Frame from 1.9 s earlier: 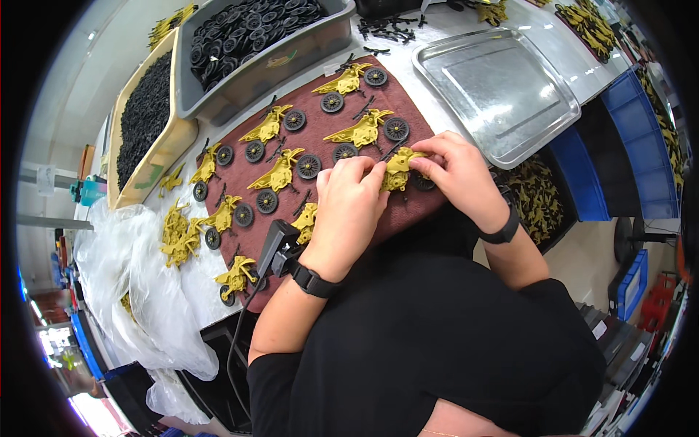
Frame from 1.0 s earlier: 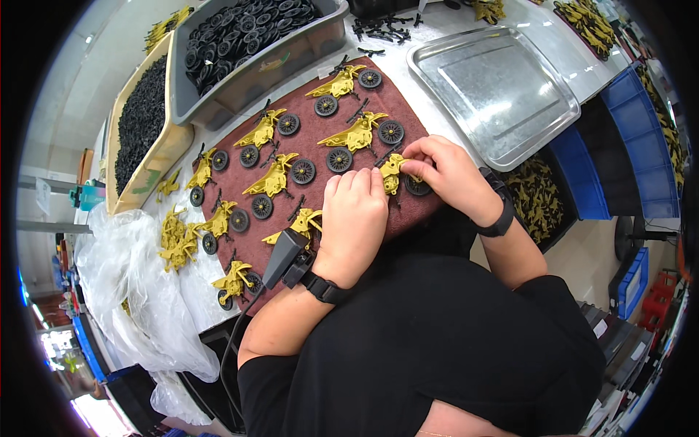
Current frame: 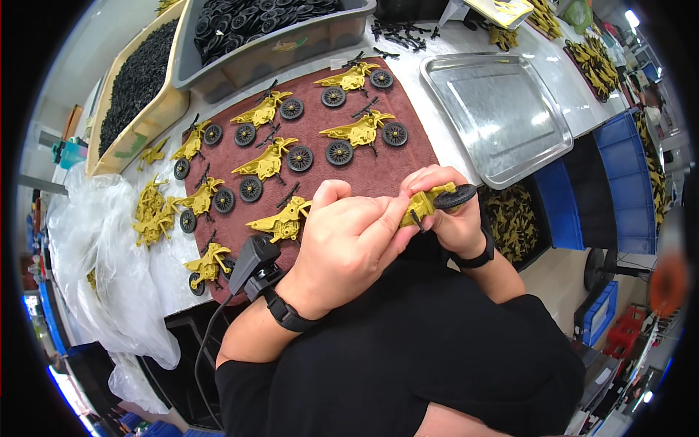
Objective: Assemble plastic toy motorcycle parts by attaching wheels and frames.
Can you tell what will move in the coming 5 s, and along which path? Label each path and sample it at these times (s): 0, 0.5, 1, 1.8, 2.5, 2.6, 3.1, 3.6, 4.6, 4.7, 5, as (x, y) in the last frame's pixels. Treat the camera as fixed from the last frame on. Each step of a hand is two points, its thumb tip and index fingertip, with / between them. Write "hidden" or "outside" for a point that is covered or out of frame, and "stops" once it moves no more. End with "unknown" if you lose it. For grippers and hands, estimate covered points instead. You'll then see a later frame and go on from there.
yellow toy motorcycle: (416, 206) (386, 186) (373, 194) (385, 192) (390, 186) (396, 179) (295, 195) stops
yellow motorcycle frame half: hidden hidden hidden hidden hidden hidden (150, 225) (202, 201) (208, 197) stops
left hand: (402, 231)/(407, 200) (361, 213)/(380, 188) (359, 219)/(354, 183) (381, 239)/(392, 206) (309, 218)/(304, 191) (222, 206)/(215, 187) (157, 243)/(147, 216) (204, 218)/(197, 194) (207, 211)/(204, 194) stops
right hand: (418, 227)/(413, 191) (426, 175)/(394, 166) (396, 205)/(385, 172) (395, 172)/(382, 192) (417, 163)/(413, 159) (423, 163)/(431, 155) (350, 126)/(359, 108) (236, 175)/(239, 160) (239, 192)/(238, 178) stops

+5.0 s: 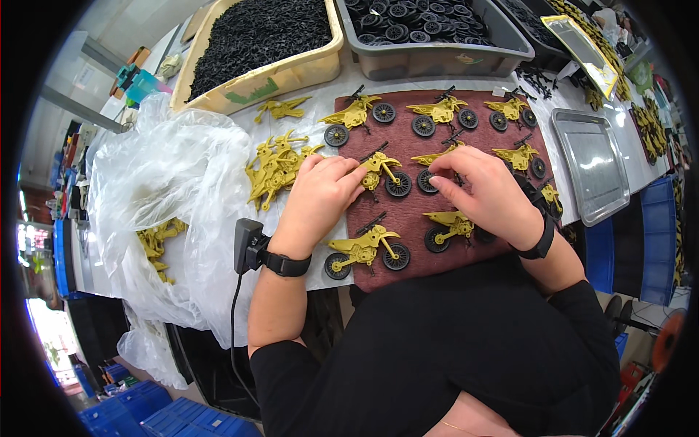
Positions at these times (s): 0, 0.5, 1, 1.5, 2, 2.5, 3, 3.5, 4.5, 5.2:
yellow toy motorcycle: (369, 173) (371, 172) (370, 173) (391, 189) (434, 228) (411, 202) (395, 223) (387, 216) (400, 229) (406, 232)
left hand: (358, 190)/(363, 171) (363, 194)/(367, 171) (358, 194)/(362, 168) (372, 214)/(382, 184) (425, 243)/(425, 213) (400, 228)/(412, 208) (386, 241)/(371, 193) (364, 213)/(366, 190) (385, 244)/(378, 214) (397, 245)/(387, 222)
right hand: (439, 185)/(439, 172) (436, 187)/(437, 174) (443, 188)/(444, 176) (426, 191)/(421, 150) (442, 234)/(434, 199) (456, 180)/(442, 148) (420, 215)/(402, 187) (405, 205)/(393, 192) (433, 239)/(419, 211) (430, 231)/(422, 201)

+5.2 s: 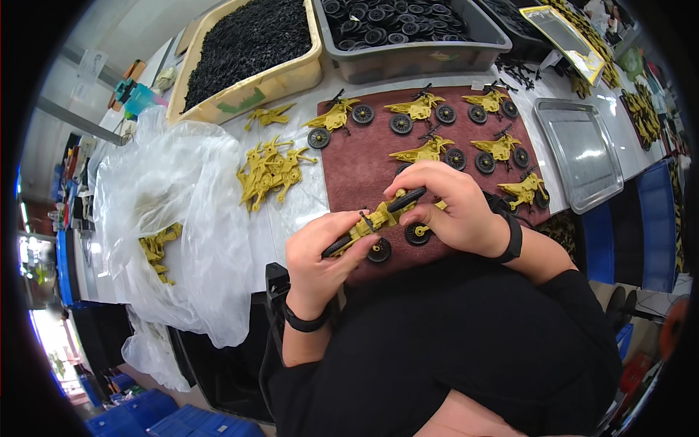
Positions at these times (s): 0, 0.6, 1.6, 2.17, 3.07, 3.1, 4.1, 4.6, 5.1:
yellow toy motorcycle: (372, 222) (328, 186) (367, 179) stops
yellow toy motorcycle: (427, 153) (427, 153) (427, 153) (435, 150) (423, 155) (424, 155) (449, 165) (466, 183) (441, 163)
yellow motorcycle frame half: hidden hidden (249, 176) (434, 144) (422, 154) (423, 154) hidden hidden hidden
left hand: (373, 238)/(362, 216) (334, 204)/(334, 183) (241, 186)/(236, 173) (413, 158)/(432, 132) (415, 176)/(414, 151) (415, 176)/(414, 151) (441, 185)/(442, 166) (455, 203)/(456, 180) (422, 185)/(443, 167)
right hand: (404, 223)/(392, 194) (418, 197)/(408, 169) (461, 172)/(455, 153) (444, 136)/(434, 131) (435, 146)/(435, 135) (436, 147)/(436, 135) (463, 184)/(455, 149) (467, 198)/(467, 172) (469, 154)/(453, 134)

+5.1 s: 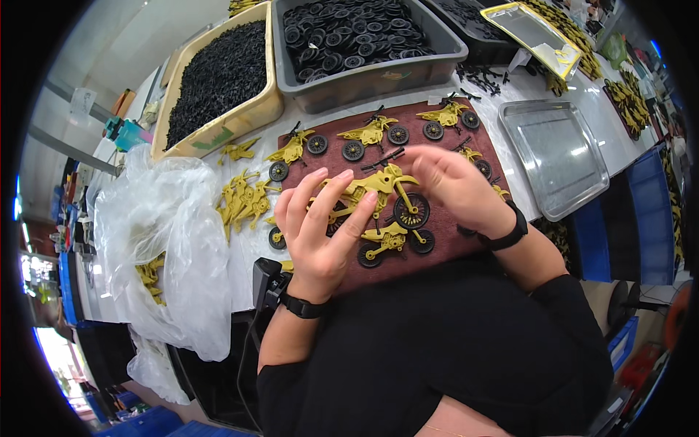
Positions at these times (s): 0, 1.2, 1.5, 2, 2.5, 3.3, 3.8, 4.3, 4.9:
yellow toy motorcycle: (372, 191) (367, 189) (365, 204) (377, 190) stops
left hand: (359, 213)/(373, 195) (373, 224)/(369, 190) (367, 220)/(370, 201) (291, 208)/(286, 189) (252, 201)/(247, 194) (239, 192)/(238, 192) (263, 205)/(270, 204) (279, 223)/(286, 218) (262, 242)/(273, 245)
right hand: (406, 177)/(392, 158) (384, 176)/(381, 183) (379, 176)/(377, 202) (376, 178)/(387, 169) (613, 373)/(610, 354) (616, 376)/(604, 367) (615, 385)/(600, 381) (617, 376)/(611, 372) (602, 398)/(594, 393)

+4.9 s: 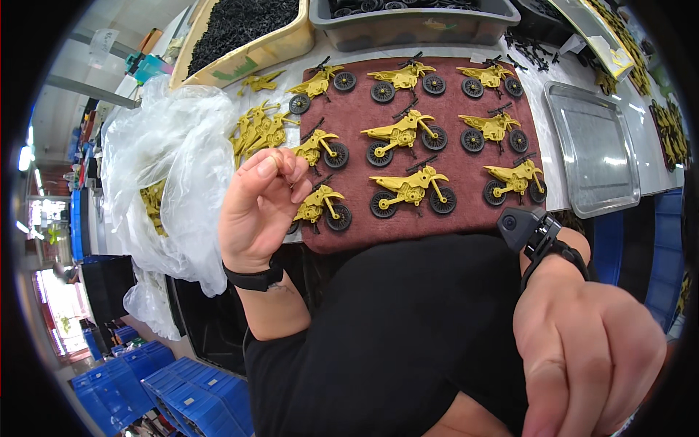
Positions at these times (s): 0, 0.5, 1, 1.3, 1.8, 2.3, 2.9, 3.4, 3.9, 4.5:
yellow motorcycle frame half: hidden hidden hidden hidden hidden hidden (261, 124) (503, 112) (497, 123) (492, 128)
left hand: (263, 166)/(277, 172) (312, 311)/(308, 312) (324, 320)/(316, 323) (325, 316)/(317, 320) (325, 275)/(322, 266) (285, 153)/(279, 136) (264, 143)/(254, 115) (485, 128)/(499, 94) (488, 137)/(491, 115) (481, 143)/(484, 122)

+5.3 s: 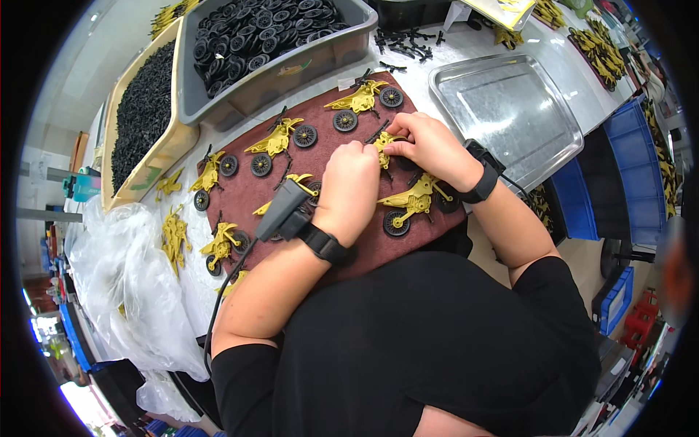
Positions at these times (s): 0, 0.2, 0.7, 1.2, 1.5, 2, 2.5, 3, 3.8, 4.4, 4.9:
yellow toy motorcycle: (381, 153) (379, 153) (386, 186) (374, 212) (358, 216) (352, 209) (332, 189) (304, 219) (236, 241) (236, 241) hidden
yellow motorcycle frame half: hidden hidden hidden hidden hidden hidden hidden hidden (179, 229) (204, 173) (217, 170)
left hand: (371, 170)/(367, 161) (370, 170)/(365, 161) (385, 202)/(379, 170) (382, 220)/(376, 194) (375, 222)/(369, 192) (348, 217)/(353, 189) (345, 220)/(294, 148) (327, 219)/(325, 191) (184, 244)/(178, 243) (200, 194)/(187, 170) (216, 187)/(206, 173)
right hand: (387, 151)/(395, 136) (388, 145)/(388, 132) (399, 194)/(398, 155) (401, 211)/(398, 177) (389, 218)/(387, 185) (387, 195)/(366, 161) (375, 181)/(359, 152) (380, 193)/(353, 173) (326, 139)/(325, 122) (215, 156)/(221, 160) (225, 161)/(234, 147)

